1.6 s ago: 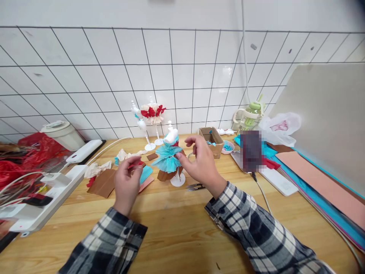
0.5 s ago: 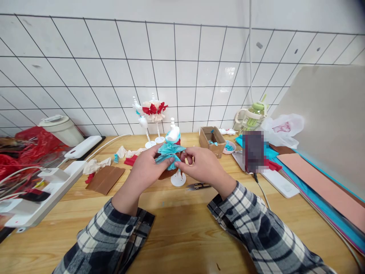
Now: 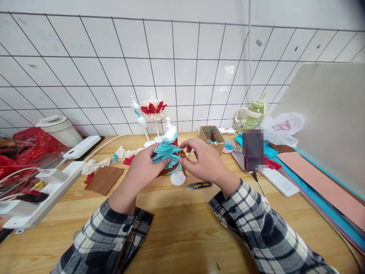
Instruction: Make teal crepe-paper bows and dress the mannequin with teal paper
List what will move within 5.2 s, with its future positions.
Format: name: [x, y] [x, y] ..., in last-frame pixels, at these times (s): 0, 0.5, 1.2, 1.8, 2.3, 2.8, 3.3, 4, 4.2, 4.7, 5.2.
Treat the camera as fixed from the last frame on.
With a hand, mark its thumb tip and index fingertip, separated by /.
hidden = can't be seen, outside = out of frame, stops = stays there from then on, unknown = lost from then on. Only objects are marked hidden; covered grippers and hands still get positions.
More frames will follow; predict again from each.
small white mannequin with brown paper skirt: [172, 150] [175, 151] [175, 151] [175, 152] [176, 152] [181, 151] [182, 152] [181, 153] [181, 153] [181, 154] [179, 156]
teal crepe-paper bow: [167, 154] [171, 157] [173, 156] [172, 157] [173, 159] [177, 156] [179, 157] [179, 157] [181, 154] [180, 202] [177, 202]
left hand: [171, 159]/[169, 149] [172, 156]/[174, 151] [173, 153]/[170, 148] [172, 153]/[167, 154] [172, 153]/[169, 153] [174, 152]/[175, 153] [176, 155]/[177, 154] [178, 158]/[176, 155] [176, 157]/[175, 155] [172, 156]/[171, 155] [172, 159]/[170, 161]
right hand: [182, 159]/[181, 151] [183, 154]/[183, 156] [183, 153]/[183, 145] [186, 164]/[181, 165] [185, 161]/[178, 160] [182, 153]/[185, 150] [187, 155]/[189, 149] [187, 156]/[186, 148] [189, 152]/[189, 148] [183, 187]/[177, 188] [192, 178]/[190, 183]

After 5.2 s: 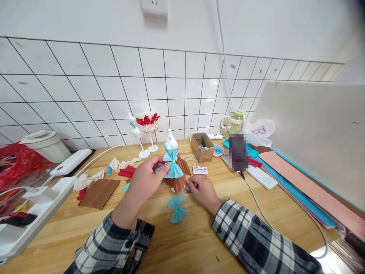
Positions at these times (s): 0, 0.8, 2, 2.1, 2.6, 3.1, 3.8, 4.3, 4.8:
small white mannequin with brown paper skirt: [175, 163] [178, 163] [168, 160] stops
teal crepe-paper bow: [173, 163] [184, 161] [196, 179] [197, 181] stops
left hand: [171, 164]/[169, 166] [171, 169]/[166, 153] [177, 203]/[179, 188] [176, 201]/[177, 187] [172, 198]/[174, 185] [175, 201]/[174, 185] [172, 198]/[174, 183] stops
right hand: [188, 182]/[188, 186] [186, 164]/[187, 167] [200, 186]/[194, 184] [199, 188]/[194, 185] [193, 195]/[188, 195] [186, 210]/[180, 210] [181, 213]/[179, 211] [175, 236]/[175, 231] [174, 263]/[173, 256]

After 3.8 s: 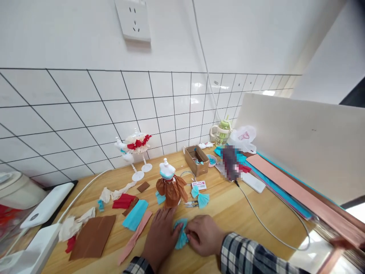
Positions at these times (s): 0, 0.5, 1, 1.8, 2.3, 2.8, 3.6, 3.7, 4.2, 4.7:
left hand: [179, 224]/[178, 206] [180, 224]/[178, 206] [180, 224]/[178, 205] [162, 261]/[165, 249] [139, 270]/[141, 254] [122, 206]/[129, 196] [117, 218]/[119, 208] [121, 219]/[124, 211] [124, 218]/[125, 213] [124, 223]/[124, 221]
right hand: [191, 239]/[189, 237] [188, 265]/[187, 259] outside [201, 265]/[197, 268] outside/[196, 272] outside/[197, 272] outside stops

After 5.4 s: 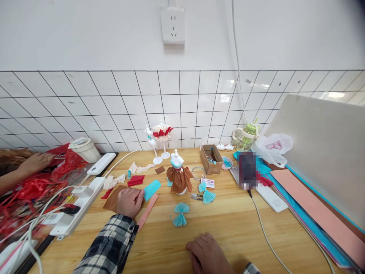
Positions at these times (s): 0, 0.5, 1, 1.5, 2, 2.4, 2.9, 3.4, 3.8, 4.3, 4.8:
red crepe-paper piece: [136, 180] [136, 180] [136, 180] [142, 179] [161, 206] [188, 239] [192, 238] [191, 240] [186, 235] [134, 179] [148, 178]
narrow pink crepe-paper strip: [148, 210] [146, 212] [155, 190] [150, 195] stops
brown crepe-paper sheet: [113, 199] [113, 199] [113, 199] [113, 199] [113, 199] [113, 199] [113, 199] [113, 199] [113, 199] [113, 199] [127, 197]
left hand: [143, 192]/[141, 197] [152, 199]/[149, 203] [146, 192]/[147, 184] [135, 185]/[136, 185] [157, 212]/[157, 206] [187, 236]/[181, 231] [176, 228]/[173, 227] [180, 232]/[180, 231] [173, 229]/[173, 231] [126, 191]/[126, 186] [125, 200]/[125, 195]
right hand: [194, 256]/[188, 252] [192, 255]/[189, 251] [189, 251]/[189, 250] [190, 253]/[187, 251] [190, 249]/[188, 246] [188, 238]/[186, 224] [200, 236]/[201, 234] [203, 238]/[200, 237] [202, 237]/[200, 237] [202, 239]/[198, 241] [202, 240]/[198, 241]

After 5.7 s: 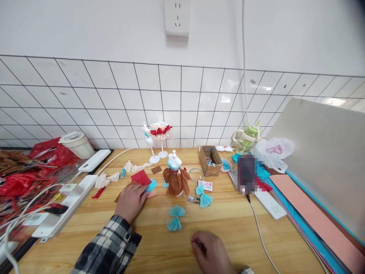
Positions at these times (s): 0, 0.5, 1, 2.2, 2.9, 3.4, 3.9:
long teal crepe-paper strip: [151, 186] [144, 179] [138, 180] [158, 227] [172, 258] [180, 246] [176, 249]
brown crepe-paper sheet: [121, 196] hidden hidden [129, 187] stops
left hand: [148, 192]/[149, 188] [143, 179]/[143, 178] [140, 176]/[138, 174] [161, 220]/[162, 219] [178, 248]/[171, 232] [159, 210]/[165, 203] [150, 197]/[151, 200]
right hand: [197, 245]/[193, 247] [198, 245]/[194, 245] [198, 245]/[193, 245] [176, 226]/[172, 214] [170, 253]/[169, 241] [181, 248]/[183, 250] [180, 251]/[180, 254]

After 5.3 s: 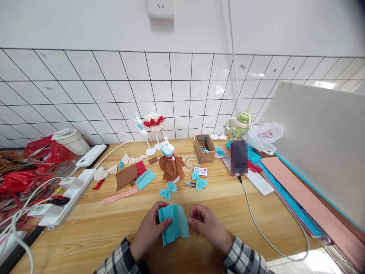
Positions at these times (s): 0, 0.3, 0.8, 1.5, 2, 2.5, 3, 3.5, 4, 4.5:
teal crepe-paper bow: [198, 180] [198, 180] [198, 180] [198, 180] [198, 180] [198, 180] [198, 180] [198, 180] [198, 180] [193, 175]
long teal crepe-paper strip: [173, 223] [172, 225] [175, 223] [182, 219] [179, 220] [175, 224] [176, 218] [177, 214] [175, 219] [182, 216]
left hand: [173, 218]/[168, 209] [170, 214]/[166, 212] [171, 213]/[168, 211] [178, 224]/[180, 215] [163, 212]/[168, 199] [168, 219]/[164, 209] [157, 214]/[159, 212] [156, 221]/[156, 210] [140, 230]/[142, 209] [173, 217]/[171, 208]
right hand: [187, 220]/[191, 221] [188, 210]/[187, 206] [191, 205]/[182, 211] [187, 217]/[185, 213] [183, 221]/[184, 222] [187, 213]/[188, 214] [196, 203]/[196, 203] [206, 194]/[206, 196] [211, 193]/[210, 181] [194, 185]/[189, 186]

